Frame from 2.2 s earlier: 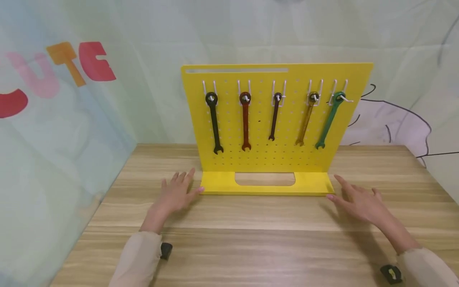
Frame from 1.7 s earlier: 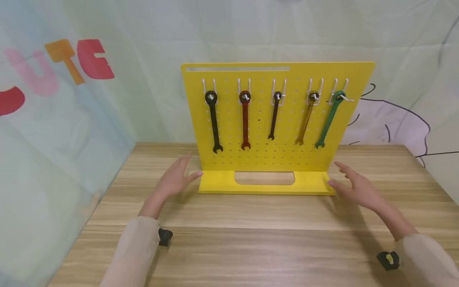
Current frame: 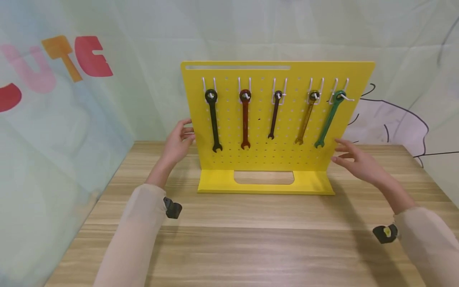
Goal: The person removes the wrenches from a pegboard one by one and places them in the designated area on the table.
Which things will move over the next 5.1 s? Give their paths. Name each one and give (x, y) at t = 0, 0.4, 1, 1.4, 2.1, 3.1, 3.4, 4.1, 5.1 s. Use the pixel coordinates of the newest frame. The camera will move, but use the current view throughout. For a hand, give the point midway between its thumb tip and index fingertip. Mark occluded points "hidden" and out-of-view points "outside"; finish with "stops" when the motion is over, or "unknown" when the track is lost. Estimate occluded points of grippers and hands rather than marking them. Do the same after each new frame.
green wrench: (329, 120) (329, 120) (329, 120) (329, 123) (333, 125) (345, 137) (338, 151) (295, 184) (240, 216)
right hand: (323, 148) (324, 136) (320, 119) (319, 122) (323, 121) (334, 133) (326, 147) (285, 177) (231, 205)

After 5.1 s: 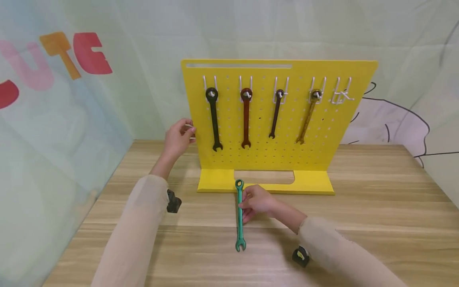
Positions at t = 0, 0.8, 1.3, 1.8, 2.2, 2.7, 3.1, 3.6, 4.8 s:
green wrench: (240, 215) (224, 227) stops
left hand: (188, 127) (188, 127) (188, 127) (188, 128) (188, 128) (188, 127) (190, 136) (190, 144) (191, 146)
right hand: (231, 205) (217, 214) (226, 207) (249, 187) (265, 172) (283, 160) (290, 154) (294, 151) (302, 118)

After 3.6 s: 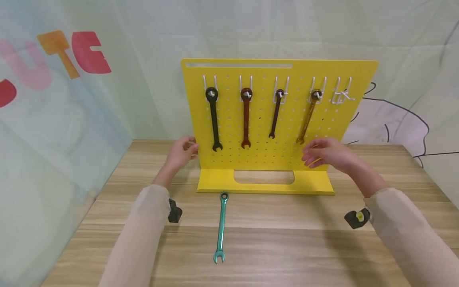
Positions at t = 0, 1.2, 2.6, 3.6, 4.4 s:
gold wrench: (308, 118) (308, 118) (309, 122) (311, 126) (315, 130)
right hand: (294, 151) (303, 118) (301, 119) (302, 121) (306, 126)

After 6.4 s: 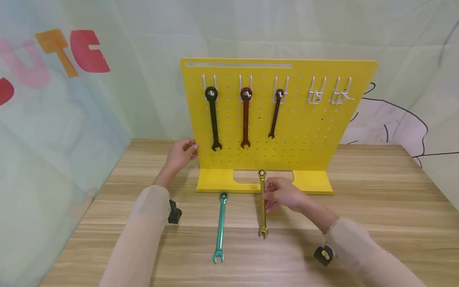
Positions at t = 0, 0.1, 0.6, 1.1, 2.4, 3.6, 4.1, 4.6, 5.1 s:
gold wrench: (263, 203) (260, 205) (253, 212) (248, 219) (242, 224) stops
right hand: (254, 195) (252, 197) (244, 204) (239, 211) (234, 215) (247, 188) (260, 165) (267, 146) (270, 127)

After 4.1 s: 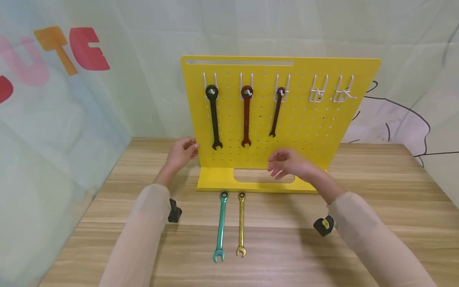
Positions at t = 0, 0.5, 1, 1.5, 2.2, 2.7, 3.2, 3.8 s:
small purple wrench: (277, 113) (277, 113) (277, 113) (277, 113) (276, 115) (278, 118) (279, 120) (281, 124)
right hand: (261, 164) (267, 145) (271, 126) (271, 118) (268, 118) (268, 119) (269, 120) (271, 123)

